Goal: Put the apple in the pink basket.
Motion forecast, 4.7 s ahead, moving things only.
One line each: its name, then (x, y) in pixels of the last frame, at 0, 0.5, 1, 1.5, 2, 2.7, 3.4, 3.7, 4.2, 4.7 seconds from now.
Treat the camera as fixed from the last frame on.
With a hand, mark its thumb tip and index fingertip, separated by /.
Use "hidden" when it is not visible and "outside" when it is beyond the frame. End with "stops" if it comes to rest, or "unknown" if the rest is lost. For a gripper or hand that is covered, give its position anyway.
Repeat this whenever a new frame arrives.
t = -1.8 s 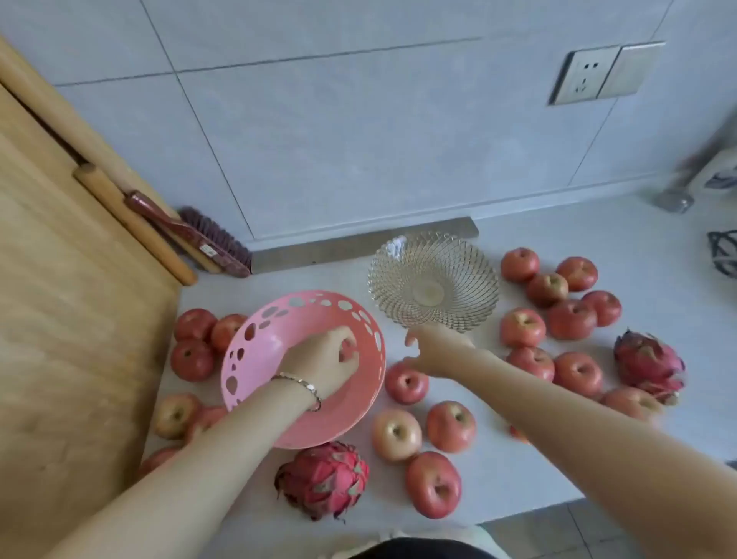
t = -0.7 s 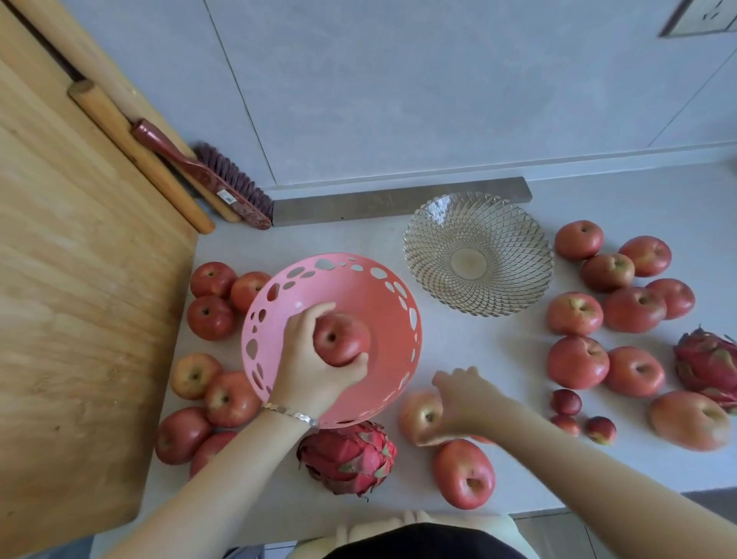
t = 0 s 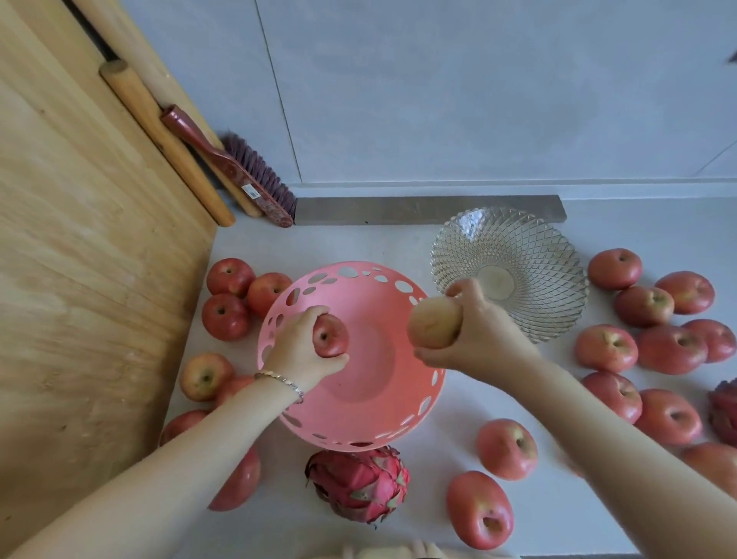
pale yellow apple: (435, 323) (369, 325) (370, 320) (378, 324) stops
orange-red apple: (507, 448) (507, 448) (507, 448) (507, 448) (547, 419) (421, 362) (379, 365) (380, 368) (383, 366) (382, 375)
pinkish red apple: (480, 509) (480, 509) (480, 509) (480, 509) (482, 513) (332, 357) (338, 376) (338, 378) (338, 373) (325, 382)
left hand: (349, 356)/(329, 310) (348, 350)/(340, 303) (347, 348)/(320, 300) (401, 363)/(402, 354) (476, 538)/(496, 484) (356, 380)/(325, 332) (356, 398)/(325, 354) (331, 363)/(308, 356) (332, 357)/(320, 357) (254, 415)/(233, 371)
right hand: (415, 354)/(444, 297) (367, 351)/(370, 295) (373, 341)/(381, 301) (489, 419)/(514, 392) (518, 405)/(547, 406) (407, 398)/(420, 331) (365, 393)/(391, 341) (376, 359)/(398, 340) (382, 363)/(398, 338) (374, 368)/(376, 339)

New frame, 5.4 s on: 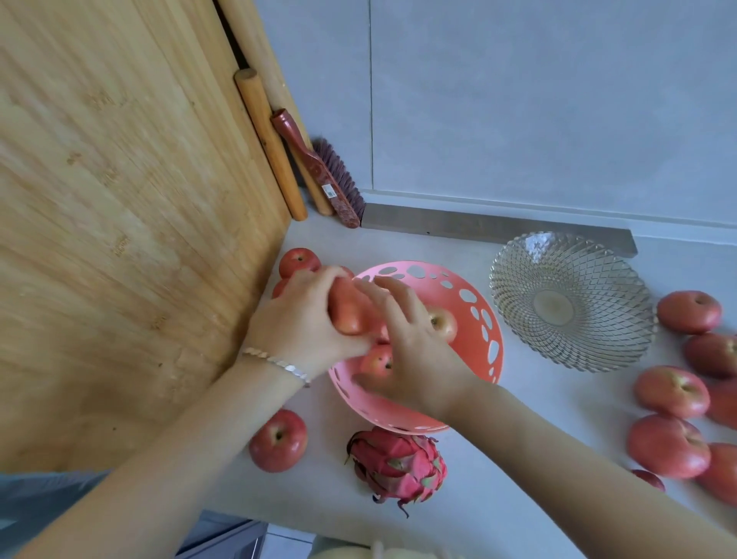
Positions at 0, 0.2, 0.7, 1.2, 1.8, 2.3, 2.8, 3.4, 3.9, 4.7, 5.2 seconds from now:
red-orange streaked apple: (354, 305) (391, 311) (415, 283) (419, 284) stops
yellow-orange apple: (269, 349) (269, 349) (269, 349) (269, 349) (267, 330) (250, 329) (299, 327) (330, 314) (406, 278) (373, 295) (374, 292)
large red apple: (278, 440) (278, 440) (278, 440) (278, 440) (278, 440) (275, 432) (385, 323) (365, 323) (369, 330) (368, 340) (367, 339)
left hand: (377, 345)/(352, 280) (412, 346)/(393, 269) (332, 321)/(343, 293) (343, 320)/(358, 291) (289, 342)/(259, 312) (275, 334)/(244, 305) (329, 337)/(289, 309) (361, 342)/(326, 276) (390, 332)/(373, 292) (375, 364)/(366, 309) (377, 362)/(363, 305)
right hand: (356, 370)/(352, 282) (374, 363)/(379, 278) (393, 302)/(426, 262) (397, 308)/(443, 267) (375, 357)/(367, 338) (259, 463)/(287, 417) (379, 356)/(387, 296) (350, 355)/(338, 269) (391, 306)/(403, 249) (380, 317)/(351, 277) (398, 332)/(385, 284)

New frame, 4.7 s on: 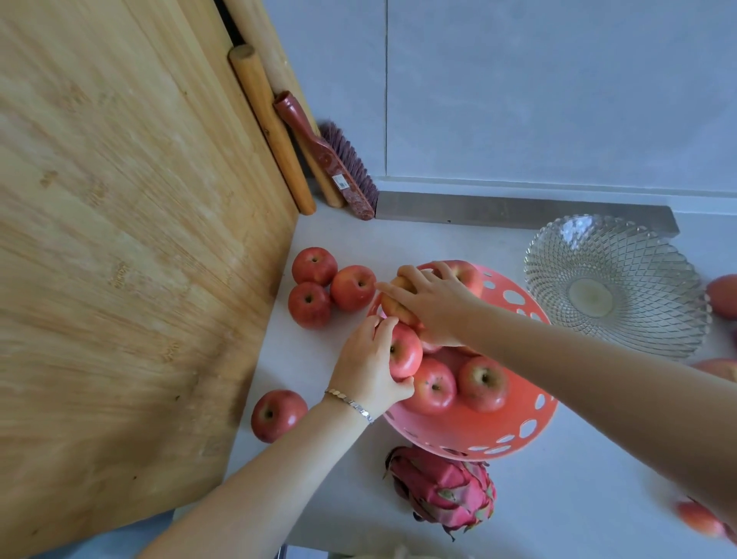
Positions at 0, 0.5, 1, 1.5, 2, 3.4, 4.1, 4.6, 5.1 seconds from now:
dark red apple: (279, 416) (279, 416) (279, 416) (279, 416) (287, 415) (453, 422) (466, 423) stops
deep red apple: (309, 304) (309, 304) (309, 304) (309, 304) (309, 304) (309, 304) (321, 285) (497, 366) (529, 346)
left hand: (410, 377)/(395, 317) (412, 376)/(391, 312) (410, 373)/(394, 304) (418, 367)/(394, 293) (313, 426)/(288, 390) (367, 355)/(359, 323) (352, 302)/(312, 252) (493, 409)/(482, 319) (443, 372)/(454, 346)
right hand: (409, 323)/(375, 280) (432, 340)/(414, 288) (419, 413)/(422, 359) (422, 403)/(425, 338) (398, 382)/(387, 360) (423, 428)/(436, 376) (442, 349)/(441, 323) (477, 400)/(473, 326) (508, 358)/(506, 326)

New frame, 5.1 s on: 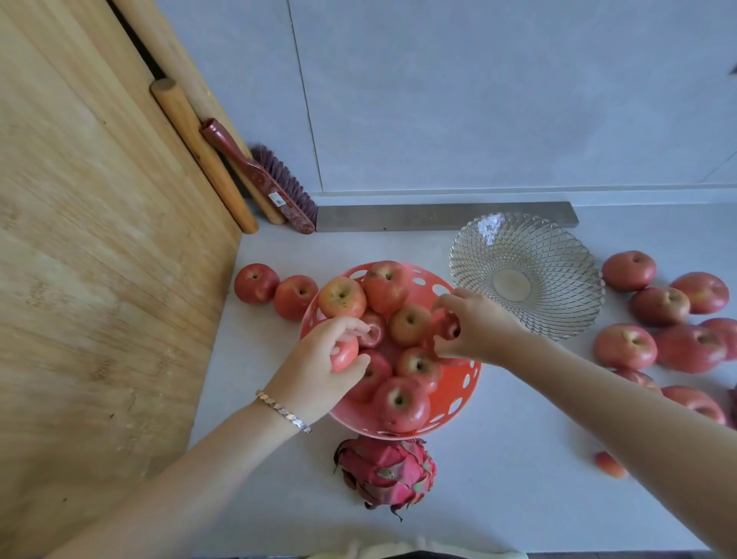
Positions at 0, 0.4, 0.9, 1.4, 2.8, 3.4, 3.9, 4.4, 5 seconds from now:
dark red apple: (401, 405) (401, 405) (401, 405) (401, 405) (421, 391) (431, 391) (428, 391) (438, 390) (438, 390)
coral red apple: (296, 297) (296, 297) (296, 297) (297, 293) (380, 396) (385, 398) (387, 400) (380, 402) (380, 402)
bright red apple: (256, 284) (256, 284) (256, 284) (256, 284) (256, 284) (256, 284) (256, 284) (260, 283) (291, 245)
left hand: (368, 356)/(374, 332) (356, 355)/(364, 339) (348, 345)/(357, 329) (297, 308)/(291, 271) (402, 425)/(400, 357) (405, 420)/(390, 362) (405, 422)/(394, 357) (280, 300)/(253, 261) (311, 264)/(281, 213)
right hand: (433, 341)/(431, 314) (434, 361)/(424, 317) (428, 370)/(438, 327) (358, 269)/(349, 258) (411, 440)/(418, 389) (419, 416)/(407, 357) (406, 411)/(397, 358) (392, 324)/(384, 309) (455, 346)/(438, 300)

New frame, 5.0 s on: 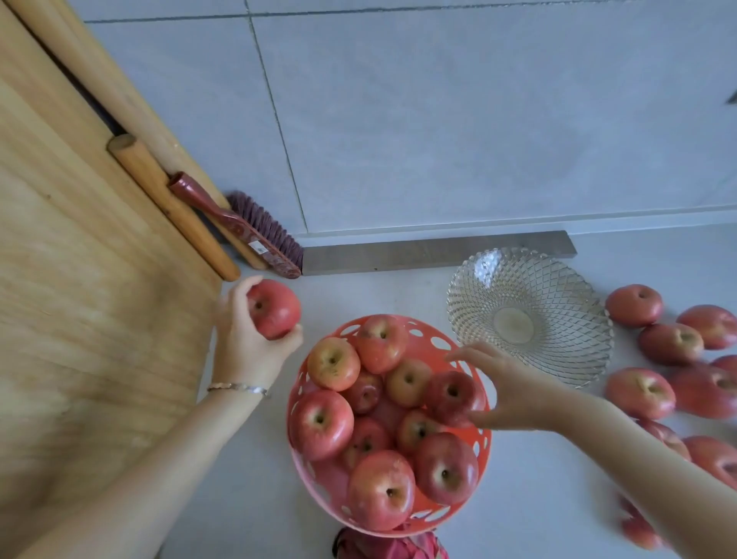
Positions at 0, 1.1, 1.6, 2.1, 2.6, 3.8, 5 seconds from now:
dark red apple: (446, 467) (446, 467) (446, 467) (440, 478) (422, 480) (442, 490) (442, 490)
deep red apple: (453, 396) (490, 420) (485, 466) stops
coral red apple: (381, 490) (381, 490) (398, 494) (382, 490) hidden (352, 480) (352, 480)
bright red apple: (273, 309) (440, 350) (436, 347) (442, 355) (442, 355) (454, 379) (447, 380)
left hand: (297, 329)/(261, 276) (421, 373)/(461, 321) (434, 519)/(415, 438) (391, 547)/(392, 465) (428, 524)/(408, 435) (466, 512)/(455, 399) (462, 504)/(452, 394)
right hand: (463, 418)/(439, 361) (469, 418)/(462, 354) (422, 381)/(436, 311) (452, 511)/(411, 437) (422, 527)/(410, 438) (478, 434)/(452, 375) (456, 387)/(408, 348)

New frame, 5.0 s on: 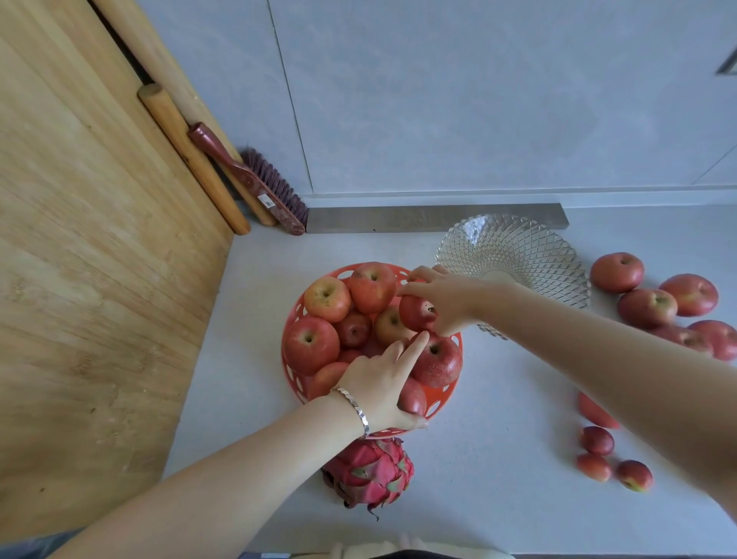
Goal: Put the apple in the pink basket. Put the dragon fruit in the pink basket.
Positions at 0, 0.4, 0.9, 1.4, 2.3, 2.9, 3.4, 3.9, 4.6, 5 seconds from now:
dark red apple: (408, 399) (408, 400) (408, 399) (408, 397) (389, 388) stops
pink dragon fruit: (368, 471) (368, 471) (368, 471) (368, 471) (368, 471) (354, 476) (350, 278) (358, 303) (367, 315) (367, 315)
pink plastic basket: (373, 350) (373, 350) (373, 350) (373, 350) (366, 328) (363, 327) (365, 340) stops
left hand: (426, 416)/(424, 324) (427, 416)/(424, 324) (426, 417)/(423, 326) (426, 410)/(426, 326) (299, 379)/(312, 376) (301, 359)/(298, 330) (309, 367)/(295, 332) (304, 367)/(294, 334) (538, 393)/(554, 383) (575, 475)/(604, 449)
right hand: (431, 324)/(392, 289) (428, 334)/(394, 282) (425, 328)/(397, 278) (410, 316)/(406, 274) (430, 395)/(442, 381) (351, 523)/(341, 435) (326, 315)/(356, 251) (338, 329)/(373, 272) (605, 423)/(614, 408) (625, 480)/(619, 449)

